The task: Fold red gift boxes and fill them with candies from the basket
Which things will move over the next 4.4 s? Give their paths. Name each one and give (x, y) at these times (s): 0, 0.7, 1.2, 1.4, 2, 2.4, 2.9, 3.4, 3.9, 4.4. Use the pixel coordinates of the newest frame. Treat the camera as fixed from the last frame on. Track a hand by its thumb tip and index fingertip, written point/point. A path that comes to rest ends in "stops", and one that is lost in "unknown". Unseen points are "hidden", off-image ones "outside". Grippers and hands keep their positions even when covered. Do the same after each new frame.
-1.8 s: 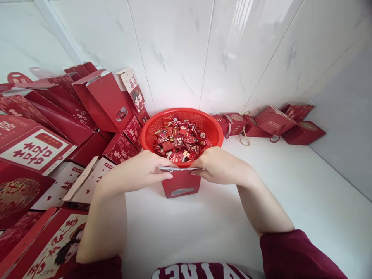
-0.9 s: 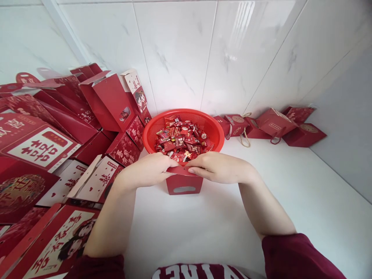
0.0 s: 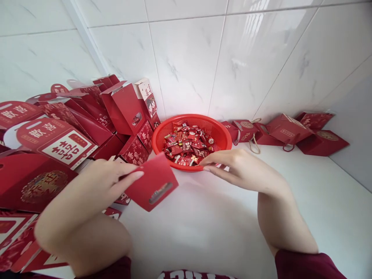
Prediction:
red gift box with oval window: (152, 182) (137, 170) (150, 153) (157, 146) (166, 117) (168, 110) stops
red plastic basket of candies: (192, 142) (193, 143) (200, 148) (200, 148) (199, 146) (191, 142) (195, 142) (199, 145) stops
left hand: (140, 172)/(133, 182) (130, 159)/(123, 170) (149, 146)/(146, 151) (156, 136)/(154, 139) (165, 120)/(161, 118) (164, 117)/(160, 113) (168, 124)/(160, 115) (174, 133)/(165, 122) (179, 137)/(175, 122) (187, 155)/(189, 141)
right hand: (209, 167)/(203, 169) (185, 171)/(194, 177) (203, 177)/(218, 182) (202, 177)/(214, 183) (201, 178)/(199, 181) (188, 174)/(185, 174) (200, 174)/(195, 176) (240, 131)/(233, 130) (253, 128)/(246, 129) (246, 130)/(247, 133)

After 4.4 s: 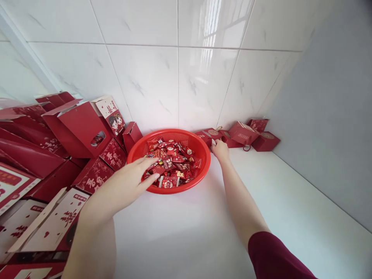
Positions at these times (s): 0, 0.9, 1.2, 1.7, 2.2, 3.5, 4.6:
red gift box with red cord: (204, 138) (175, 157) (165, 139) (164, 156) (174, 151) (162, 149) (167, 154)
left hand: (157, 174)/(159, 159) (172, 172)/(158, 140) (150, 150)/(143, 135) (140, 140)/(139, 141) (162, 162)/(158, 176) (151, 160)/(146, 175) (156, 164)/(146, 177)
right hand: (213, 140)/(214, 142) (191, 140)/(198, 147) (190, 139)/(190, 143) (187, 157)/(188, 158) (194, 144)/(191, 145) (191, 159)/(184, 163) (174, 169)/(182, 129)

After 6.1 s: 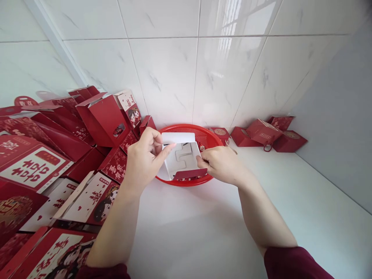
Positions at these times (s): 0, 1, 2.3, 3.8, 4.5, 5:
red gift box with red cord: (183, 157) (169, 160) (200, 220) (189, 208) stops
red candy packet with white edges: hidden hidden (182, 176) (182, 176) (185, 160) (189, 165)
left hand: (171, 146)/(162, 145) (160, 142)/(163, 141) (199, 262)/(202, 189) (190, 230)/(181, 188) unknown
right hand: (202, 157)/(215, 164) (186, 174)/(176, 159) (216, 242)/(216, 244) (187, 170)/(185, 171) (186, 169)/(185, 159) (189, 169)/(188, 161)

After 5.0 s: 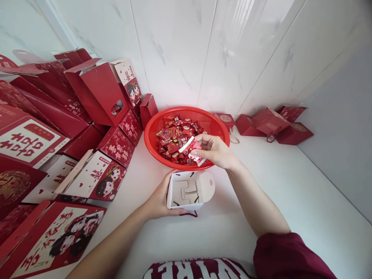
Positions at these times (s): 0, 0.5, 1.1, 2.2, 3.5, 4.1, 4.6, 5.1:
red candy packet with white edges: (193, 150) (186, 197) stops
small dark red wrapped candy: hidden hidden hidden (197, 140) (193, 189) stops
right hand: (193, 154)/(191, 146) (193, 187)/(190, 192) (189, 179)/(181, 186) (205, 144)/(202, 145) (211, 136)/(204, 141) (208, 144)/(205, 145) unknown

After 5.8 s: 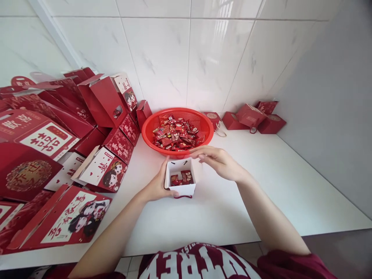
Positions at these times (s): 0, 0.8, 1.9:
red gift box with red cord: (180, 177) (184, 183) (170, 180)
left hand: (177, 189)/(171, 156) (161, 176)/(165, 165) (171, 180)/(166, 168)
right hand: (200, 156)/(190, 157) (205, 199)/(193, 168) (182, 200)/(173, 183)

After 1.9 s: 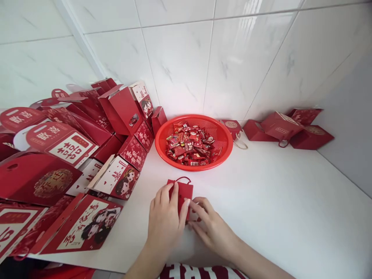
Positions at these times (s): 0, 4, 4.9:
right hand: (193, 223)/(185, 202) (213, 204)/(205, 205) (244, 127)/(246, 127)

